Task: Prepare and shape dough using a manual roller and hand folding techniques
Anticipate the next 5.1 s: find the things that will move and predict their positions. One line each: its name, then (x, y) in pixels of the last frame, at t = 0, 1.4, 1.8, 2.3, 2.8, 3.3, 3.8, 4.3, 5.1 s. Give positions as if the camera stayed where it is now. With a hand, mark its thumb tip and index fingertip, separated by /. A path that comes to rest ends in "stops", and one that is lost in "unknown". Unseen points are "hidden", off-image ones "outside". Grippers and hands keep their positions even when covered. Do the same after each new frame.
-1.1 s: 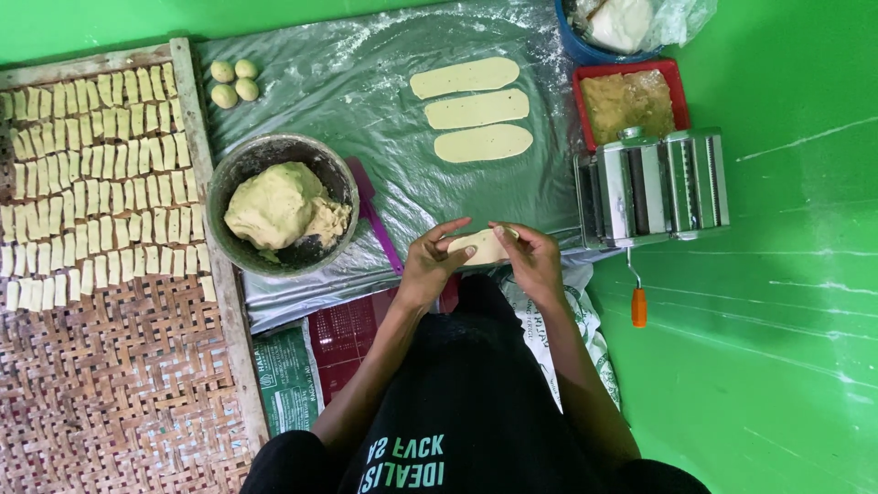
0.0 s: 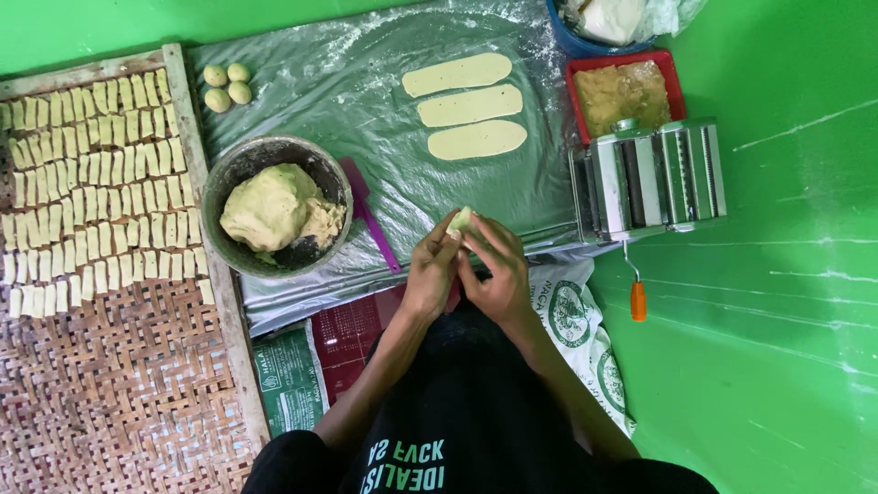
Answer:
folded piece of pale dough: (460, 222) (474, 229) (469, 229) (476, 236) (476, 243) (474, 246) (479, 236) (469, 225) (472, 231)
left hand: (454, 238)/(455, 214) (473, 244)/(463, 228) (461, 236)/(460, 227) (470, 232)/(469, 230) (478, 238)/(476, 238) (483, 241)/(476, 232) (482, 241)/(470, 231) (466, 220)/(466, 218) (470, 217)/(471, 218)
right hand: (458, 250)/(460, 235) (480, 235)/(481, 227) (479, 241)/(484, 233) (486, 239)/(488, 243) (481, 245)/(485, 249) (473, 256)/(483, 253) (490, 232)/(489, 227) (478, 231)/(492, 193) (467, 240)/(481, 197)

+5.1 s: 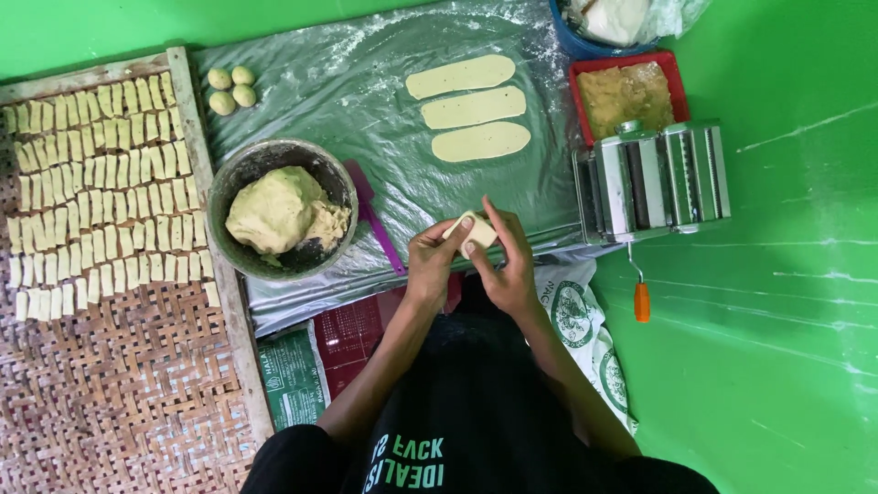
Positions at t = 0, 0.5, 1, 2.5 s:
left hand: (470, 220)/(471, 220) (489, 230)/(479, 216) (479, 228)/(473, 226) (473, 241)/(472, 228)
right hand: (467, 243)/(480, 199) (476, 241)/(487, 203) (471, 246)/(478, 209) (497, 239)/(504, 218)

